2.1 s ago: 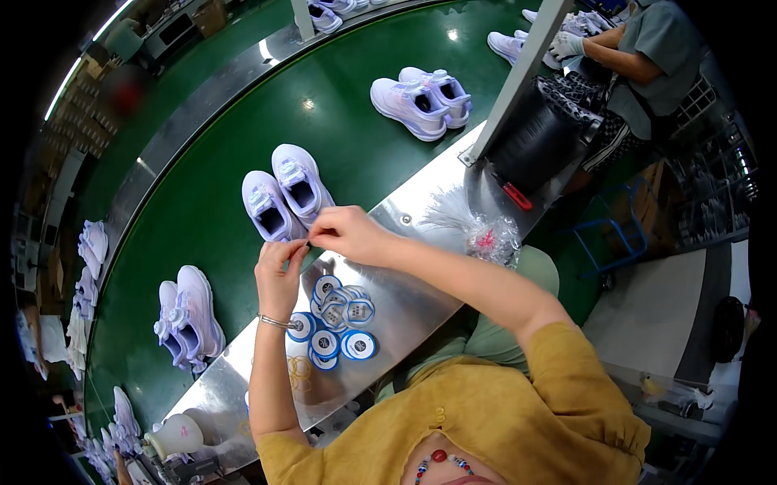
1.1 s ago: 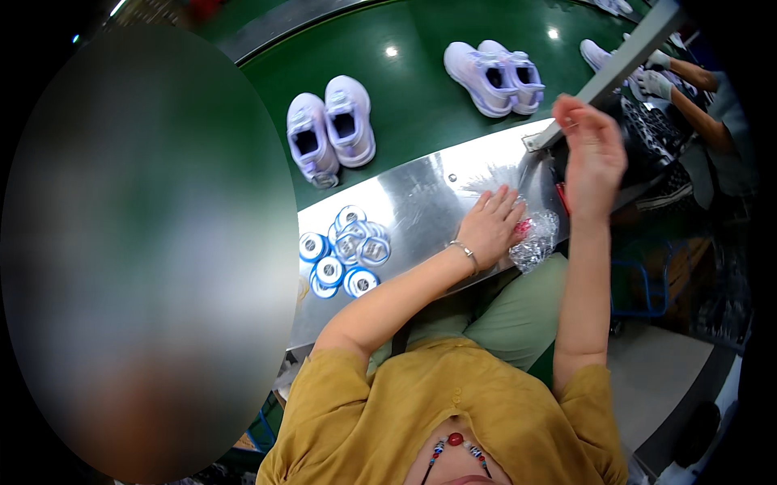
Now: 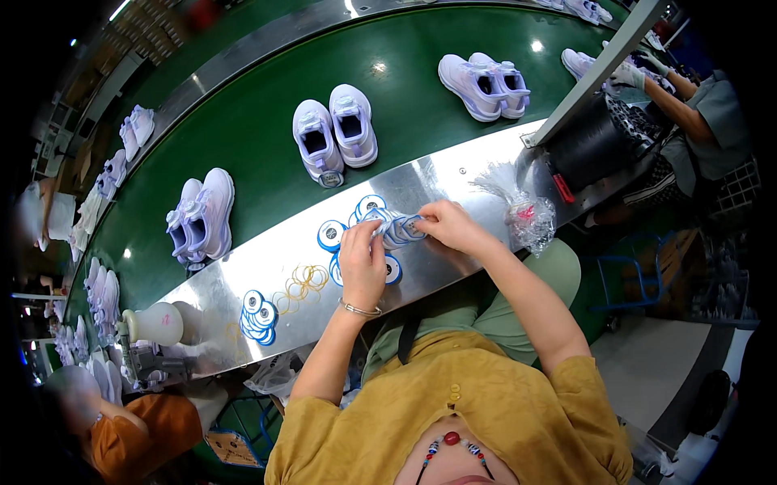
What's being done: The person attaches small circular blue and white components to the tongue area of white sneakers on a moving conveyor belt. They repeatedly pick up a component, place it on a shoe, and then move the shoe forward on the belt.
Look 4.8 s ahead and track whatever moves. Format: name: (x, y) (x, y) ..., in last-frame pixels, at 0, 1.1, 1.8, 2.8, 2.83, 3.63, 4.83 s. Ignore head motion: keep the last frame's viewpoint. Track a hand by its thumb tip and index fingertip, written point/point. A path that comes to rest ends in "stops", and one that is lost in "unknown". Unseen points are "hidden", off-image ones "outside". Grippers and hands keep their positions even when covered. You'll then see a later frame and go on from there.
blue-edged silver tag: (398, 227) (439, 229) (438, 278) hidden hidden (449, 206) hidden
round blue and white tag: hidden hidden (399, 253) (392, 229) (394, 227) (439, 204) hidden
left hand: (378, 239)/(378, 225) (439, 233)/(436, 230) (433, 272)/(428, 275) (389, 225)/(380, 224) (392, 223)/(384, 221) (429, 200)/(432, 198) (470, 107)/(467, 101)
right hand: (417, 225)/(424, 225) (450, 221)/(453, 221) (442, 277)/(445, 273) (441, 241)/(445, 242) (441, 237)/(445, 239) (450, 201)/(451, 204) (504, 131)/(504, 132)

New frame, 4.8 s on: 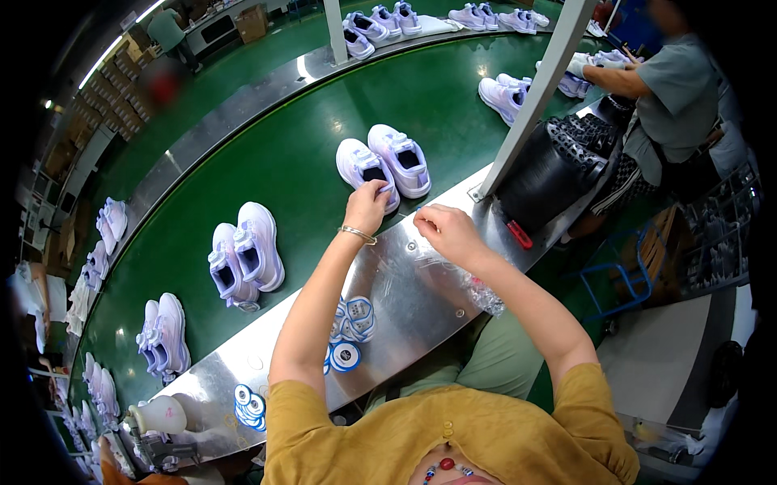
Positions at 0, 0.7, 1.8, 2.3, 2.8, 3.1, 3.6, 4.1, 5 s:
white and lilac sneaker: (365, 172) (362, 186) stops
left hand: (387, 194)/(385, 186) (370, 218)/(371, 222) (370, 217)/(369, 219) (363, 216)/(362, 218) (362, 228)/(361, 205) (363, 229)/(360, 203) (366, 226)/(357, 198) (369, 225)/(359, 199) (365, 225)/(353, 202)
right hand: (419, 222)/(421, 221) (405, 221)/(405, 220) (396, 199)/(392, 201) (377, 211)/(378, 211) (376, 218)/(376, 216) stops

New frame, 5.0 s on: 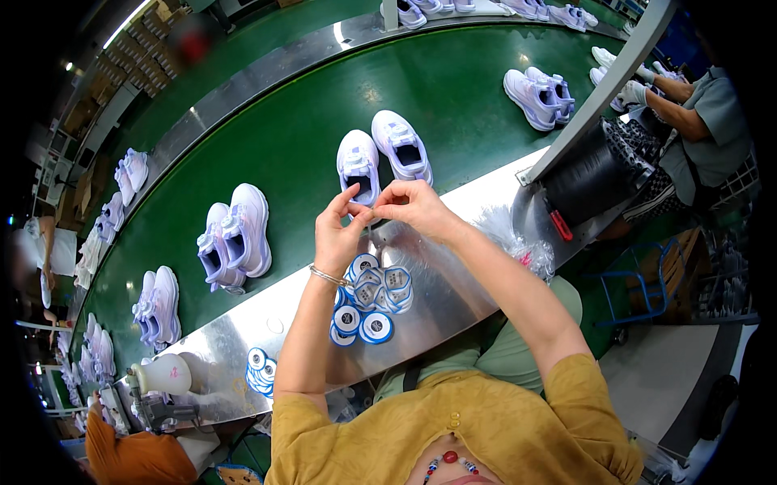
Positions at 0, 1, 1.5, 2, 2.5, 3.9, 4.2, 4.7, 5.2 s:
blue-edged silver tag: (374, 223) (390, 224) stops
round blue and white tag: (374, 223) (390, 224) stops
blue-edged silver tag: hidden hidden hidden hidden hidden (478, 272) (477, 272) (487, 270) (497, 297)
left hand: (369, 213)/(359, 185) (527, 259)/(532, 236) (534, 277)/(537, 247) (531, 285)/(533, 256) (415, 316)/(403, 297) (471, 270)/(468, 266) (471, 270)/(467, 268) (481, 268)/(478, 266) (488, 288)/(484, 285)
right hand: (379, 209)/(379, 209) (503, 191)/(505, 190) (516, 185)/(517, 188) (562, 148)/(559, 146) (516, 261)/(517, 257) (484, 259)/(483, 255) (487, 257)/(491, 252) (497, 259)/(500, 258) (501, 288)/(502, 284)

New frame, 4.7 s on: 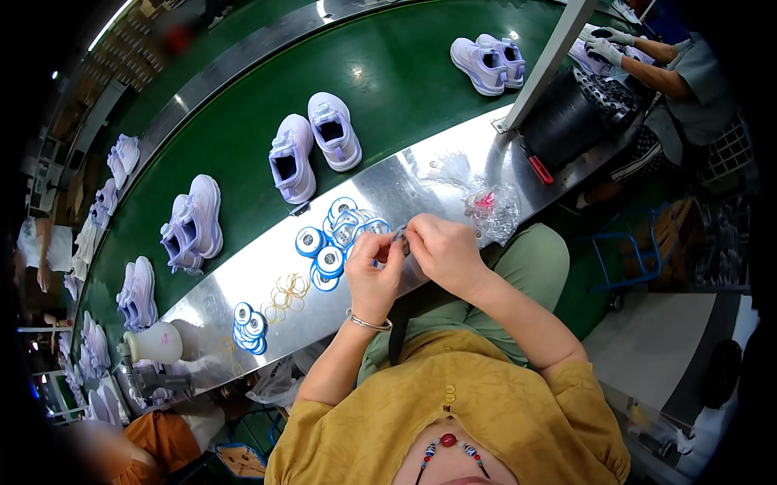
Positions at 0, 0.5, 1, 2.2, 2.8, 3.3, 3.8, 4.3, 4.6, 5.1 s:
white and lilac sneaker: (477, 67) (477, 67) (477, 67) (477, 67) (477, 67) (477, 67) (477, 67) (477, 67) (459, 56) (445, 77)
blue-edged silver tag: (403, 244) (417, 272) (400, 258) (414, 238) hidden hidden hidden (477, 160) (495, 167) hidden
round blue and white tag: hidden (330, 251) (330, 251) (334, 235) (398, 199) (405, 207) (452, 176) (491, 151) (509, 155) hidden
left hand: (399, 242)/(395, 240) (408, 262)/(405, 259) (357, 261)/(353, 261) (332, 238)/(326, 233) (390, 210)/(383, 209) (390, 208)/(392, 209) (393, 205)/(393, 209) (440, 110)/(440, 106) (470, 77)/(471, 64) (434, 95)/(423, 88)
right hand: (411, 233)/(416, 232) (420, 263)/(421, 258) (401, 260)/(406, 258) (406, 229)/(410, 229) (407, 206)/(414, 207) (407, 203)/(410, 206) (408, 212)/(401, 197) (471, 145)/(467, 148) (493, 148)/(490, 152) (485, 111)/(484, 113)

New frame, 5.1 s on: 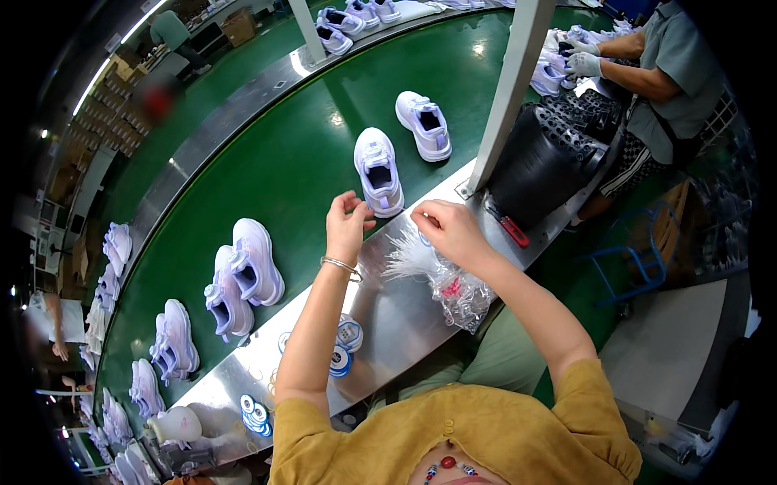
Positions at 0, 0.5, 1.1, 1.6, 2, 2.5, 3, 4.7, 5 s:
white and lilac sneaker: (379, 172) (379, 172) (370, 186) stops
blue-edged silver tag: hidden hidden (398, 209) (395, 213) (392, 217) (388, 219) (386, 227) (375, 227) (375, 227)
round blue and white tag: hidden hidden (398, 209) (395, 213) (392, 217) (388, 219) (386, 227) (375, 227) (375, 227)
left hand: (367, 201)/(358, 190) (387, 207)/(385, 204) (372, 209)/(374, 208) (394, 205)/(395, 203) (383, 208)/(385, 210) (372, 214)/(374, 200) (374, 220)/(370, 194) (478, 273)/(470, 251) (488, 272)/(481, 251)
right hand: (419, 218)/(420, 218) (422, 201)/(426, 203) (405, 202)/(402, 198) (397, 196)/(394, 193) (394, 202)/(394, 198) (384, 203)/(385, 203) (378, 213)/(382, 214) (451, 220)/(452, 220) (462, 213)/(462, 213)

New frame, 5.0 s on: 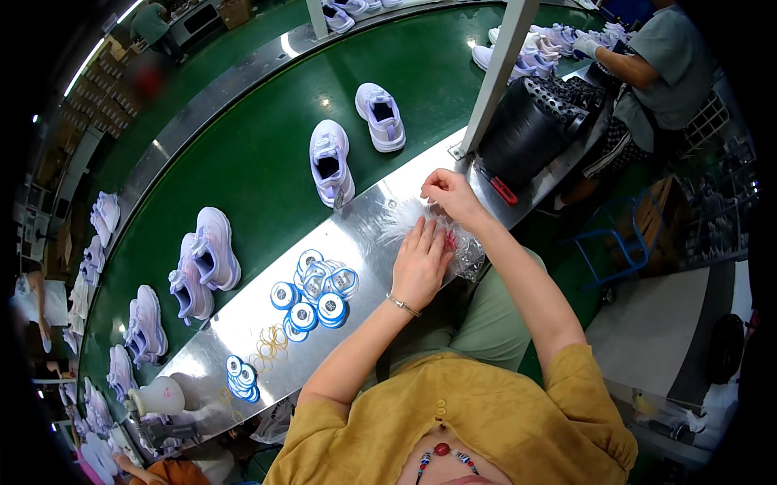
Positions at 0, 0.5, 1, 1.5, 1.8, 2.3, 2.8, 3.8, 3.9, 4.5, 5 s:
blue-edged silver tag: hidden hidden hidden hidden hidden (354, 263) (354, 261) (384, 250) (390, 245) (381, 266) (380, 274)
blue-edged silver tag: hidden hidden hidden hidden hidden hidden (343, 268) (363, 260) stops
left hand: (449, 253)/(442, 230) (450, 252)/(443, 228) (437, 259)/(434, 235) (341, 304)/(325, 294) (349, 304)/(331, 289) (363, 306)/(342, 290) (361, 300)/(340, 284) (364, 266)/(362, 264) (366, 260)/(360, 254) (376, 265)/(376, 261) (379, 271)/(376, 270)
right hand: (424, 190)/(424, 190) (426, 179)/(424, 184) (457, 158)/(447, 153) (358, 286)/(365, 277) (354, 289)/(361, 283) (361, 284)/(367, 281) (358, 261)/(358, 247) (390, 245)/(394, 249) (396, 239)/(401, 243) (397, 259)/(402, 259) (392, 265)/(396, 264)

